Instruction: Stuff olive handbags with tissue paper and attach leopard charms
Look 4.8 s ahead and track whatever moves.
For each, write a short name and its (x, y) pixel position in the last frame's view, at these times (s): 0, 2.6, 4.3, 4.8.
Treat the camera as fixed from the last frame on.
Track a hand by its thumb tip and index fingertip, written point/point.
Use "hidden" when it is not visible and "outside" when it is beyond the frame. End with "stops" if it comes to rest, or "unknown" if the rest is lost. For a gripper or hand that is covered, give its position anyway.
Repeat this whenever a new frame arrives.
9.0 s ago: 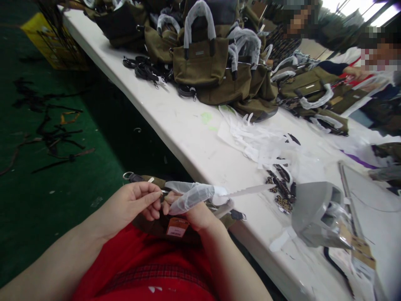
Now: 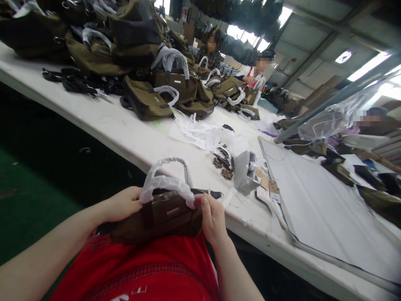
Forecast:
olive handbag with wrapped handles: (164, 219) (185, 230) (156, 205) (163, 196)
left hand: (157, 201)/(156, 209) (192, 205)/(188, 203) unknown

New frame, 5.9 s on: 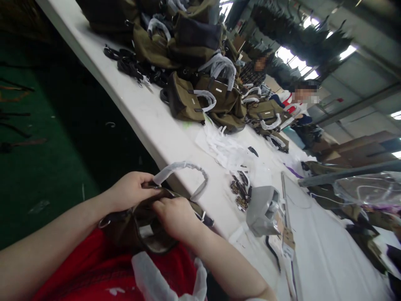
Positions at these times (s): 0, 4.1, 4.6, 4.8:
white tissue paper strip: (237, 234) hidden (218, 223) (212, 198)
right hand: (156, 213)/(154, 214) (231, 205)/(228, 207) (219, 191)/(217, 190) (220, 182)/(218, 179)

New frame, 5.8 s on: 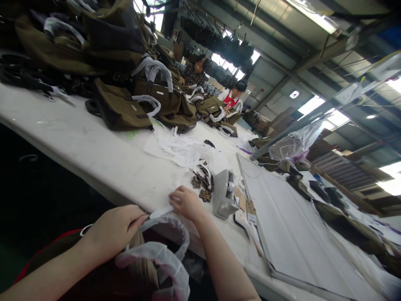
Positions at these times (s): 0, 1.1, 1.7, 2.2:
olive handbag with wrapped handles: (122, 266) outside (92, 292) (88, 296)
white tissue paper strip: (162, 212) (123, 242) (128, 237) (110, 246)
left hand: (145, 215)/(139, 228) (105, 251)/(108, 260) (109, 242)/(111, 252) (102, 238)/(108, 253)
right hand: (172, 202)/(169, 198) (137, 217)/(133, 220) (151, 214)/(157, 193) (117, 238)/(112, 245)

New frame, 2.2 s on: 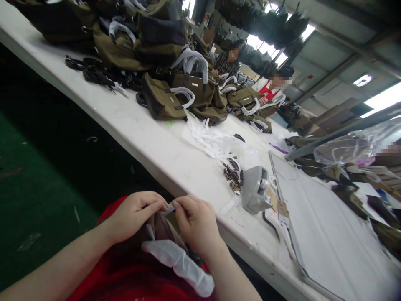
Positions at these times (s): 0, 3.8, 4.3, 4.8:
coiled black strap: (239, 137) (244, 141) (238, 141) (225, 142)
left hand: (165, 202)/(167, 214) (241, 144)/(240, 140) unknown

